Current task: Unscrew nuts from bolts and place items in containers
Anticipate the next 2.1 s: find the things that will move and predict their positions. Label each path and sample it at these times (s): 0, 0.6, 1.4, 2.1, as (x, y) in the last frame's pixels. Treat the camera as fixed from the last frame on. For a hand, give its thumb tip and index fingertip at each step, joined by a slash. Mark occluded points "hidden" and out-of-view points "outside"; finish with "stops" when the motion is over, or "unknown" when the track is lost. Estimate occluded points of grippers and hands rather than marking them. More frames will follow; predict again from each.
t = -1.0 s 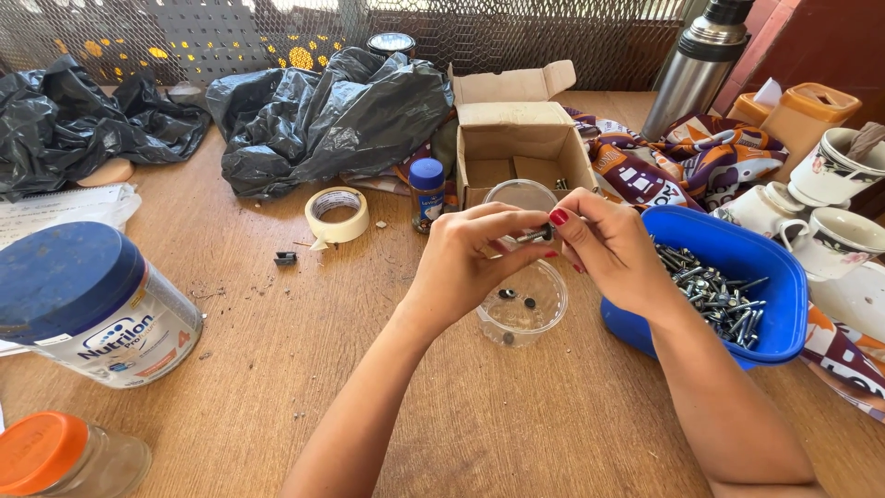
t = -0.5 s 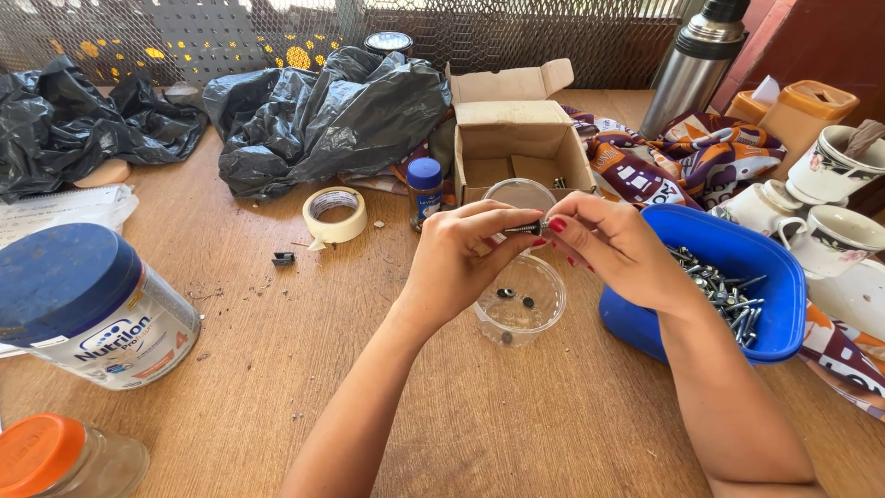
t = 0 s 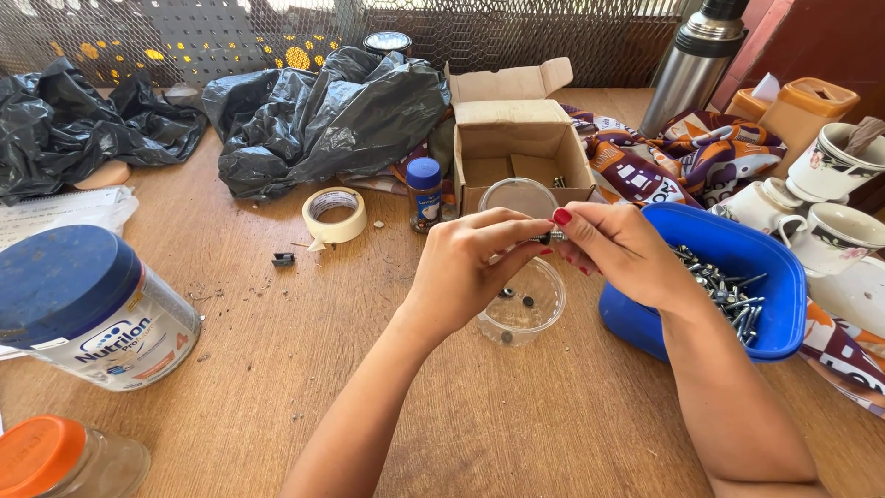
metal bolt with black nut: (549, 237) (544, 231) (545, 229) (533, 220)
left hand: (542, 245)/(553, 227) (533, 242)/(544, 225) (534, 238)/(545, 222) (529, 229)/(538, 208)
right hand: (561, 212)/(553, 256) (564, 204)/(549, 250) (556, 201)/(548, 252) (546, 222)/(542, 206)

